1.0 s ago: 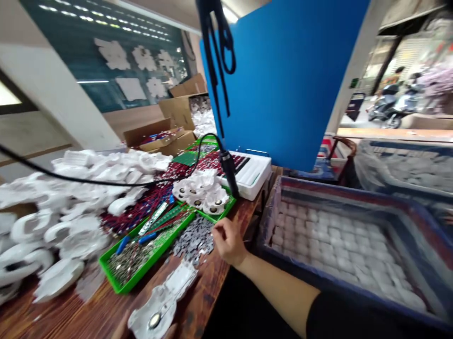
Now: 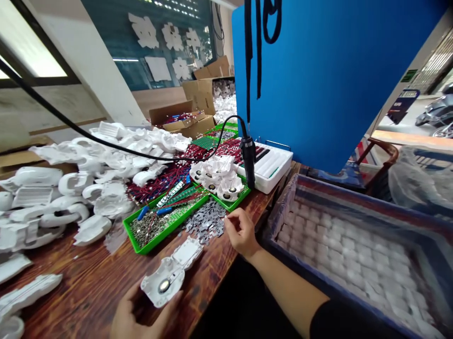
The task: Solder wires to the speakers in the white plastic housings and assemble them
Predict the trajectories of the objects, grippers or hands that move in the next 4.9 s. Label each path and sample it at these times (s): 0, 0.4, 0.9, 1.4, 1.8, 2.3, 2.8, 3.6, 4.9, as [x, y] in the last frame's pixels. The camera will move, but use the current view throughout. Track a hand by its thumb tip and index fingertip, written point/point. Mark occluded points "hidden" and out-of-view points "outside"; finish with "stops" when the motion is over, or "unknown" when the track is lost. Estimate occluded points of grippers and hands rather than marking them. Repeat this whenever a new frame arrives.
black corded electric screwdriver: [248, 160] [248, 160] [250, 160] [257, 167] [171, 199] [161, 190] [161, 189] [160, 189] [111, 256]
white plastic housing with speaker: [171, 272] [180, 270] [177, 276] [179, 277] [187, 277] [189, 281] [185, 282] [180, 282] [163, 289]
left hand: [175, 289]/[146, 278] [173, 296]/[144, 287] [172, 298]/[144, 288] [174, 307]/[141, 286] [177, 313]/[148, 286] [180, 314]/[152, 285] [179, 310]/[152, 284] [179, 311]/[152, 282] [143, 278]/[139, 275]
right hand: [226, 221]/[227, 221] [235, 215]/[238, 214] [248, 176]/[256, 164] [248, 174]/[250, 169] [177, 206]/[179, 200] [150, 204]/[160, 202] [150, 202]/[159, 202] [149, 204]/[158, 202] [141, 220]/[130, 239]

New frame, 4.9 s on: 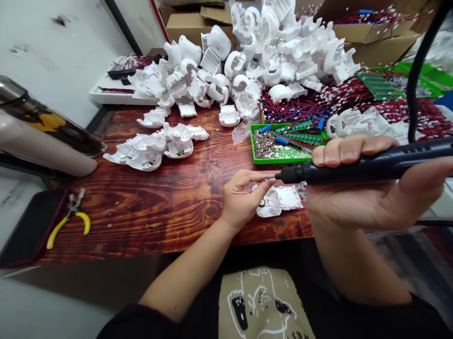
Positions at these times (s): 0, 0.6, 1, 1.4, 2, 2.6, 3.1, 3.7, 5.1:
black corded electric screwdriver: [375, 166] [357, 174] [349, 175] [349, 176] [353, 188] [338, 185] [334, 183] [319, 162] [325, 111]
left hand: [274, 182]/[273, 177] [270, 181]/[273, 174] [268, 181]/[273, 176] [270, 185]/[269, 183] [273, 227]/[256, 177] [271, 219]/[259, 187] [271, 219]/[259, 187] [270, 218]/[258, 188] [269, 221]/[257, 190]
right hand: outside/[372, 158] [434, 155]/[353, 164] [400, 166]/[345, 170] [383, 181]/[336, 168] [349, 191]/[319, 182] [323, 188]/[304, 181] [315, 186]/[301, 181] [284, 176]/[279, 175] [302, 118]/[299, 123]

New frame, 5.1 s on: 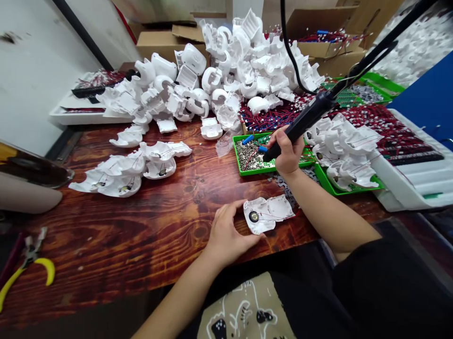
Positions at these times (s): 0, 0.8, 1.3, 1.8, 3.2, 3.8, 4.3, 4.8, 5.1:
black corded electric screwdriver: [300, 124] [301, 128] [323, 120] [348, 187] [338, 221] [330, 221] [330, 221] [329, 224] [329, 226]
left hand: [262, 235]/[247, 204] [261, 235]/[246, 204] [265, 234]/[246, 200] [259, 216]/[253, 205] [264, 233]/[252, 199] [265, 233]/[253, 200] [264, 233]/[253, 200] [264, 232]/[253, 199] [263, 229]/[253, 199]
right hand: [280, 132]/[278, 136] [282, 135]/[281, 136] [303, 125]/[295, 133] [377, 184]/[325, 186] [322, 225]/[306, 218] [313, 225]/[299, 216] [309, 227]/[297, 217] [307, 232]/[296, 219] [304, 238]/[293, 221]

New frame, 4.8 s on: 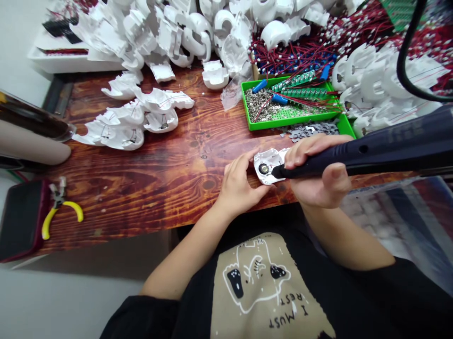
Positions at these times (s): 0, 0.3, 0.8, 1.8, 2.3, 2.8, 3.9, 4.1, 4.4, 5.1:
black corded electric screwdriver: [365, 154] [366, 156] [369, 154] [351, 122] outside outside outside [364, 37] [338, 34] [376, 32]
white plastic housing with speaker: [273, 165] [273, 165] [272, 167] [271, 169] [57, 101] [91, 116] stops
white plastic housing with speaker: hidden hidden hidden hidden hidden hidden [264, 128] [262, 172] [265, 176] [271, 174]
left hand: [271, 185]/[261, 152] [271, 183]/[261, 151] [270, 185]/[259, 152] [273, 186]/[259, 154] [78, 114]/[8, 105] unknown
right hand: [333, 167]/[316, 158] [329, 171]/[313, 159] [316, 175]/[306, 161] [308, 157]/[287, 150] unknown

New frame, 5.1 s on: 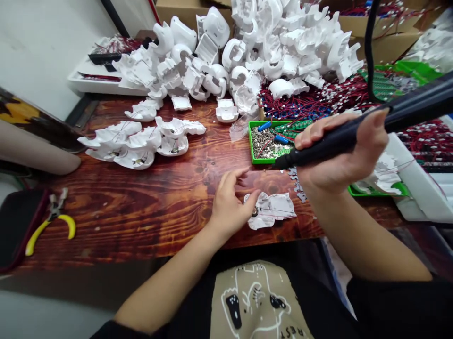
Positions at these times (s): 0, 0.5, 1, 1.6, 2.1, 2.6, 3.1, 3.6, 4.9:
black corded electric screwdriver: [357, 129] [364, 185] [350, 197] [340, 205] [336, 212] [326, 201] [332, 197] [352, 196] [328, 199]
white plastic housing with speaker: [269, 209] [269, 209] [269, 209] [269, 209] [264, 210] [265, 207] [269, 210] [267, 203] [259, 202]
left hand: [259, 193]/[250, 173] [266, 196]/[261, 195] [261, 197]/[259, 198] [263, 200]/[262, 200] [269, 218]/[255, 190] [265, 233]/[255, 193] [261, 204]/[253, 206] [255, 200]/[254, 205] [245, 212]/[247, 216]
right hand: [389, 108]/[333, 133] [442, 185]/[344, 184] [407, 203]/[337, 194] [369, 210]/[322, 198] [352, 216]/[312, 204] [329, 199]/[300, 195] [351, 196]/[312, 193] [343, 195]/[314, 191] [303, 198]/[287, 193]

